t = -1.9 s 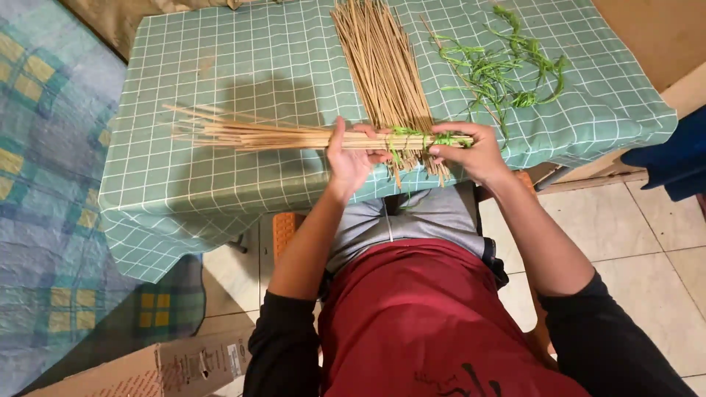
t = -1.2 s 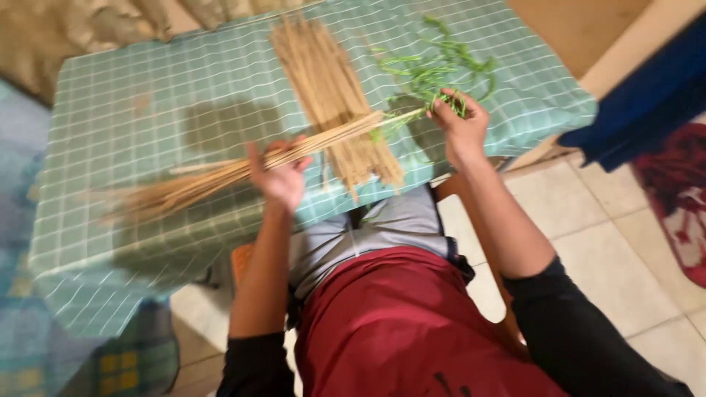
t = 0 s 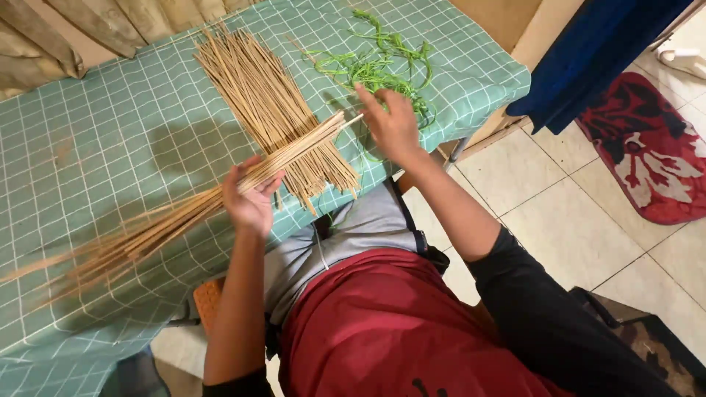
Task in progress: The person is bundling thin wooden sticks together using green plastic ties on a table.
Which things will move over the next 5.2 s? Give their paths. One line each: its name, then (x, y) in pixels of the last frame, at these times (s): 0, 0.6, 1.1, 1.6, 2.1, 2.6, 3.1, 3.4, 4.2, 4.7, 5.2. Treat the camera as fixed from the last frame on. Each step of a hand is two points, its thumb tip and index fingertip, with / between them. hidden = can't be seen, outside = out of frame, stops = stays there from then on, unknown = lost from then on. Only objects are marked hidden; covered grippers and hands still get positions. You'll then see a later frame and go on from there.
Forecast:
thick bundle of wooden sticks: (210, 201) (204, 195) (214, 185) (196, 138) (258, 111) hidden hidden hidden hidden hidden hidden
small bunch of thin wooden sticks: hidden hidden hidden hidden hidden hidden hidden hidden hidden (251, 146) (210, 141)
left hand: (228, 166)/(251, 160) (220, 175)/(241, 166) (248, 170)/(271, 166) (250, 155)/(269, 152) (262, 164)/(262, 158) (255, 167)/(259, 156) (252, 170)/(258, 155) (223, 171)/(247, 158) (258, 164)/(276, 159) (277, 164)/(291, 161) (228, 167)/(248, 156)
right hand: (362, 106)/(354, 87) (369, 107)/(354, 93) (331, 160)/(325, 135) (320, 189)/(299, 168) (306, 172)/(302, 140) (337, 151)/(335, 139) (341, 161)/(344, 159) (323, 187)/(339, 174) (334, 185)/(336, 185) (305, 229)/(309, 227) (321, 184)/(319, 177)

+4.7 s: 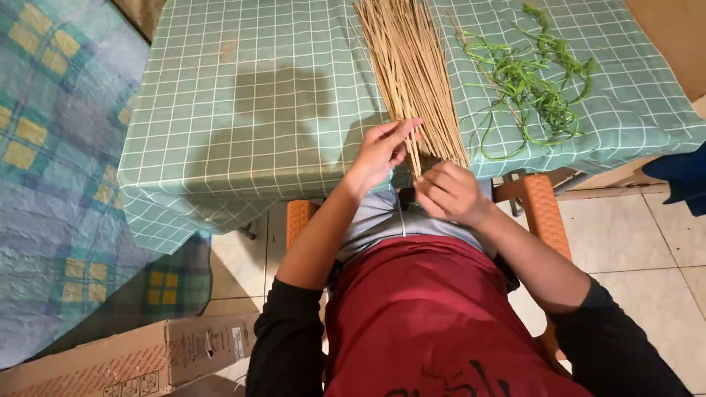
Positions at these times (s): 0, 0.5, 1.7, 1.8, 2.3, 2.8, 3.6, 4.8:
small bunch of thin wooden sticks: (399, 94) (361, 78) (393, 86) (391, 86) (388, 86) (403, 92) (396, 86) (392, 88)
left hand: (410, 120)/(419, 123) (365, 107)/(384, 104) (408, 116)/(412, 113) (407, 118)/(412, 114) (406, 119)/(402, 104) (411, 126)/(412, 115) (397, 115)/(419, 122) (413, 123)/(419, 122)
right hand: (416, 186)/(419, 186) (439, 154)/(440, 147) (431, 172)/(434, 170) (425, 173)/(428, 174) (427, 167)/(432, 171) (421, 172)/(426, 174) (410, 184)/(417, 175) (438, 169)/(440, 175)

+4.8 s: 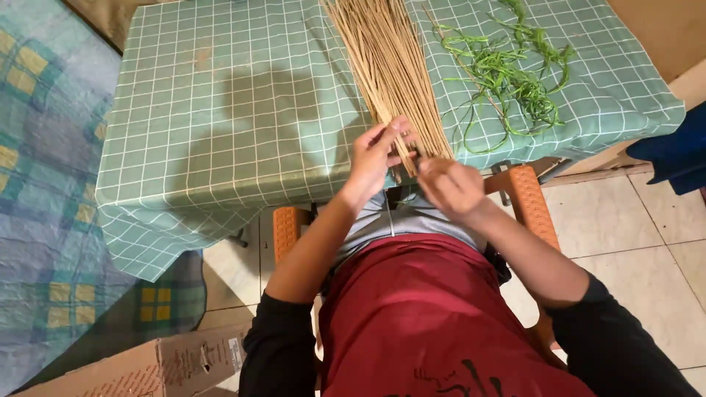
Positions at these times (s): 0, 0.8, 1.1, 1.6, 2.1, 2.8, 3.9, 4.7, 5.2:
small bunch of thin wooden sticks: (370, 88) (355, 92) (374, 99) (367, 91) (353, 83) (365, 91) (460, 76) (432, 85) (406, 85)
left hand: (393, 123)/(400, 121) (374, 116)/(384, 117) (379, 122)/(391, 128) (373, 121)/(391, 128) (373, 122)/(390, 120) (391, 126)/(397, 118) (439, 160)/(444, 184) (430, 158)/(441, 159) (399, 130)/(408, 142)
right hand: (422, 167)/(424, 173) (392, 192)/(395, 176) (398, 213)/(397, 179) (425, 155)/(437, 144) (441, 141)/(443, 140) (404, 184)/(407, 188) (469, 85)/(440, 89) (426, 73)/(421, 95) (445, 90)/(435, 94)

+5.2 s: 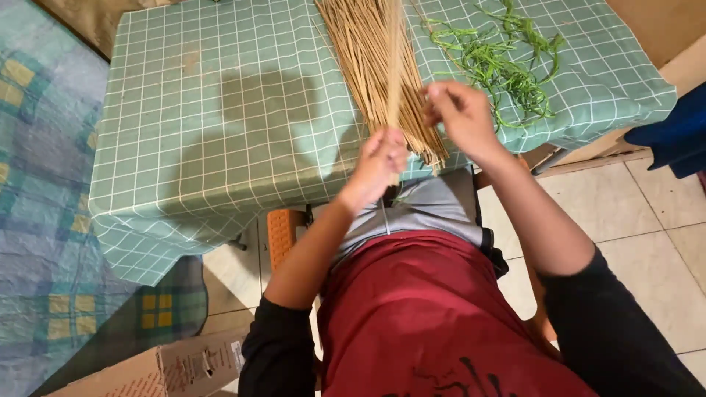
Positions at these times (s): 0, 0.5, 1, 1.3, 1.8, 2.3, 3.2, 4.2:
small bunch of thin wooden sticks: (394, 83) (362, 81) (352, 82) (354, 82) (371, 88) (373, 92) (355, 92) (340, 86)
left hand: (389, 128)/(398, 139) (363, 116)/(371, 129) (361, 117)/(369, 128) (360, 117)/(371, 126) (383, 125)/(396, 131) (385, 128)/(391, 120) (356, 118)/(377, 143) (351, 118)/(377, 132)
right hand: (432, 86)/(423, 90) (419, 156)/(419, 154) (420, 153)/(427, 139) (431, 151)/(435, 152) (399, 191)/(396, 188) (392, 187)/(394, 184) (392, 192)/(404, 180) (430, 156)/(432, 155)

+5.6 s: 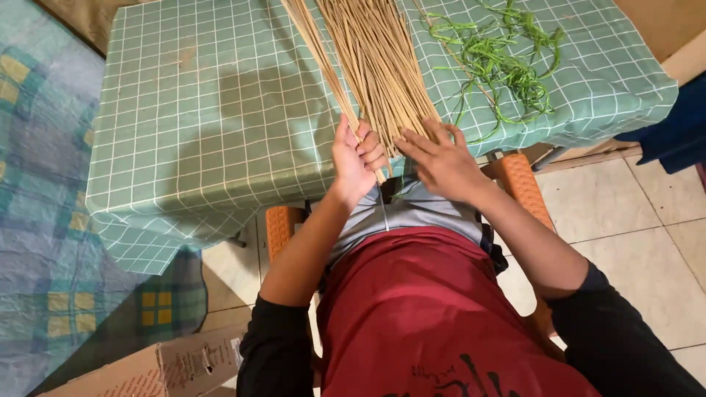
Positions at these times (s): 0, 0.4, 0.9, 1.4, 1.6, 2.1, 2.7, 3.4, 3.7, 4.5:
small bunch of thin wooden sticks: (334, 84) (337, 85) (340, 87) (349, 91) (363, 97) (321, 81) (329, 83) (331, 88) (331, 85) (348, 89)
left hand: (344, 115)/(360, 137) (344, 115)/(361, 137) (358, 114)/(381, 125) (355, 117)/(374, 138) (363, 122)/(384, 147) (324, 106)/(342, 128) (333, 107)/(350, 127) (334, 108)/(352, 127) (334, 109)/(352, 128) (362, 111)/(368, 129)
right hand: (417, 167)/(398, 140) (404, 149)/(405, 148) (418, 170)/(418, 172) (392, 183)/(390, 182) (396, 183)/(394, 170) (419, 171)/(415, 145) (414, 160)/(413, 148) (431, 153)/(422, 157) (427, 151)/(414, 149) (384, 192)/(367, 192)

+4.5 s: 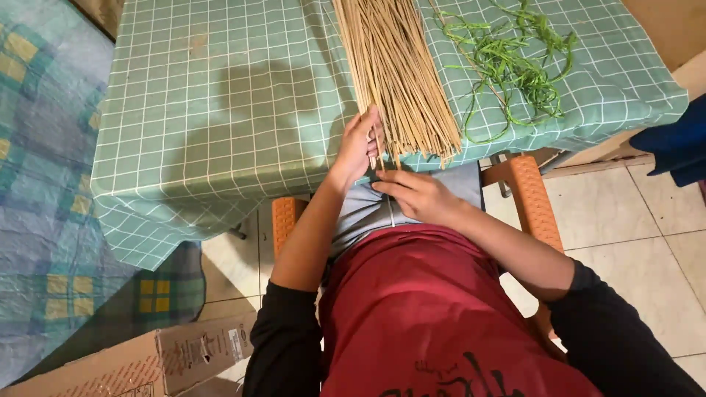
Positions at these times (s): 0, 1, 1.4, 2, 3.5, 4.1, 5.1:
small bunch of thin wooden sticks: (361, 82) (339, 78) (342, 79) (343, 77) (382, 85) (356, 80) (368, 83)
left hand: (374, 104)/(378, 124) (337, 98)/(356, 120) (341, 98)/(359, 122) (342, 98)/(359, 122) (378, 111)/(397, 135) (355, 106)/(373, 129) (387, 113)/(395, 128)
right hand: (392, 186)/(376, 185) (426, 161)/(412, 139) (429, 144)/(425, 143) (430, 148)/(425, 134) (401, 179)/(401, 164) (441, 150)/(442, 140) (412, 181)/(412, 181)

